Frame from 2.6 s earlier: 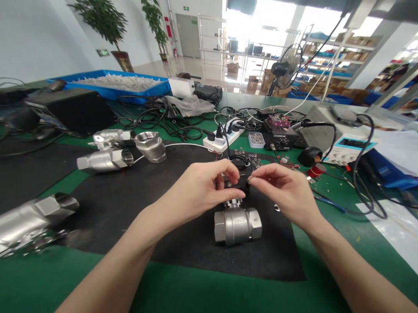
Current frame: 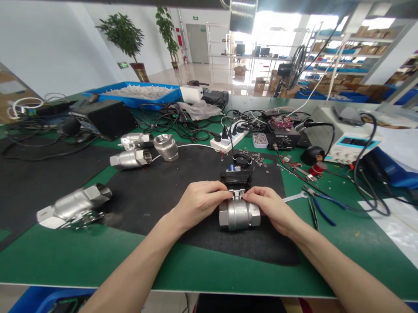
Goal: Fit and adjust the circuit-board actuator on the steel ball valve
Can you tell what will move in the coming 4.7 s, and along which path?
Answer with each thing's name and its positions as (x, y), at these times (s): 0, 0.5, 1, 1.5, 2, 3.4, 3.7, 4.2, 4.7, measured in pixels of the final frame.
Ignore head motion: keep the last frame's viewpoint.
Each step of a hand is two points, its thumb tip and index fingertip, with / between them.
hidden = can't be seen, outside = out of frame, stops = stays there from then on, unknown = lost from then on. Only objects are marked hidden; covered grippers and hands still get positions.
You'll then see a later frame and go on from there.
left hand: (224, 197)/(232, 197) (221, 197)/(233, 196) (222, 197)/(233, 195) (221, 196)/(233, 194) (221, 196)/(235, 191) (235, 205)/(240, 197) (237, 206)/(245, 195) (229, 198)/(237, 196) (226, 196)/(231, 195)

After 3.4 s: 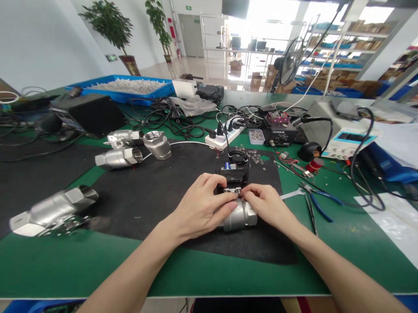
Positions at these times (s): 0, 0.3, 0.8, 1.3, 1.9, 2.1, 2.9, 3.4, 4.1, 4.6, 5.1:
left hand: (230, 205)/(236, 196) (233, 206)/(241, 194) (224, 198)/(232, 196) (220, 195)/(226, 194) (226, 203)/(233, 198) (227, 205)/(234, 199) (228, 204)/(239, 187) (225, 192)/(207, 207) (229, 192)/(221, 207) (241, 222)/(236, 198) (232, 228)/(240, 204)
right hand: (245, 193)/(240, 200) (245, 193)/(239, 199) (243, 195)/(240, 199) (244, 196)/(241, 197) (240, 195)/(240, 196) (239, 194)/(240, 195) (241, 190)/(242, 201) (245, 191)/(241, 202) (243, 192)/(241, 201) (278, 195)/(272, 189) (290, 194)/(286, 194)

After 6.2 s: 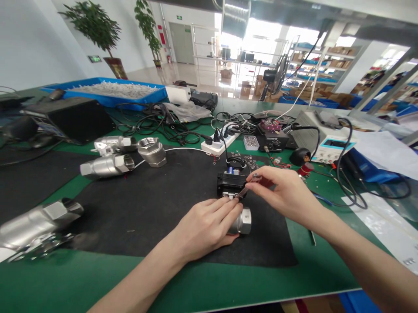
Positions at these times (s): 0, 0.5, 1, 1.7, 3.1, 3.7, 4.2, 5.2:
steel ball valve with black circuit-board actuator: (234, 202) (233, 199) (232, 201) (232, 202) (234, 195) (234, 205) (235, 206) (231, 213)
small silver wrench: (248, 188) (253, 201) (265, 190) (246, 190) (250, 192) (261, 193) (267, 196) hidden
left hand: (237, 232)/(243, 209) (237, 234)/(241, 208) (236, 233)/(240, 208) (236, 232)/(241, 208) (244, 225)/(244, 207) (224, 203)/(217, 194) (226, 199)/(225, 204) (228, 215)/(225, 201)
right hand: (249, 185)/(248, 184) (264, 205)/(267, 209) (277, 197)/(275, 192) (256, 188)/(249, 187) (251, 196)/(259, 202) (268, 197)/(265, 192) (267, 194)/(273, 185) (203, 183)/(198, 177)

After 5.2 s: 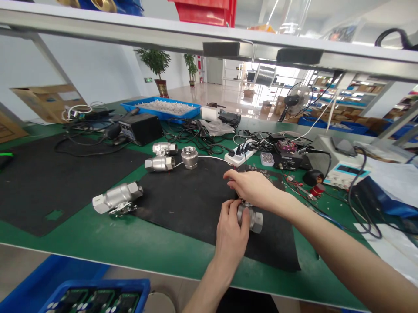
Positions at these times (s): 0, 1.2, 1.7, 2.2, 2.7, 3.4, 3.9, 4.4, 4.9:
small silver wrench: hidden (243, 196) (240, 194) (229, 191) (235, 185) (243, 177) (247, 189) (246, 192) (244, 195)
left hand: (244, 210)/(243, 201) (243, 212)/(244, 203) (244, 212)/(244, 203) (266, 237)/(248, 206) (254, 228)/(245, 208) (257, 228)/(244, 211) stops
right hand: (230, 183)/(227, 179) (240, 191)/(238, 187) (239, 187)/(235, 182) (228, 189)/(222, 188) (220, 177)/(235, 189) (241, 176)/(248, 192) (244, 179)/(251, 191) (243, 185)/(253, 195) (235, 187)/(242, 191)

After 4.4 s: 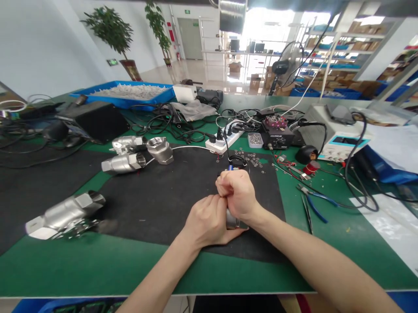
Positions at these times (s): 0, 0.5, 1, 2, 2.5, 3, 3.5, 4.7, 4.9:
steel ball valve with black circuit-board actuator: (232, 209) (233, 205) (232, 201) (233, 200) (234, 199) (234, 199) (233, 199) (234, 201) (237, 204)
small silver wrench: (216, 201) (212, 208) (240, 202) (247, 198) (245, 194) (246, 195) (273, 191) (272, 195) (288, 201)
left hand: (244, 226)/(226, 210) (244, 228)/(225, 208) (243, 228)/(226, 210) (244, 226)/(227, 208) (241, 224)/(228, 205) (243, 225)/(228, 208) (244, 229)/(229, 209) (234, 231)/(225, 202) (238, 236)/(230, 207)
right hand: (218, 181)/(232, 192) (202, 189)/(216, 191) (248, 190)/(250, 193) (257, 198)/(264, 200) (247, 196)/(259, 200) (248, 198)/(258, 200) (282, 195)/(276, 190) (264, 195)/(263, 188) (243, 198)/(244, 189)

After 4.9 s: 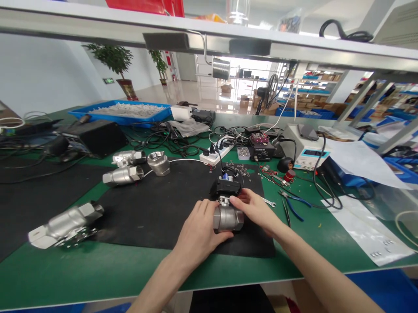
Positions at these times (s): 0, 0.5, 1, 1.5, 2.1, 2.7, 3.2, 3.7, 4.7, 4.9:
steel ball valve with black circuit-board actuator: (227, 205) (224, 203) (248, 205) (241, 190) (249, 188) (248, 187) (244, 186) (245, 182) (250, 180) (250, 181)
left hand: (228, 233)/(221, 208) (239, 233)/(237, 210) (243, 232)/(228, 203) (236, 214)/(233, 193) (249, 199)/(237, 172) (247, 196)/(233, 178) (242, 198)/(229, 180) (240, 190)/(231, 175) (246, 177)/(245, 172) (245, 178)/(245, 174)
right hand: (232, 199)/(233, 193) (223, 194)/(227, 194) (251, 183)/(244, 184) (243, 179)/(244, 171) (259, 184)/(247, 182) (266, 176)/(246, 180) (260, 175)/(242, 179) (264, 173)/(248, 166) (246, 194)/(249, 171) (246, 197)/(249, 171)

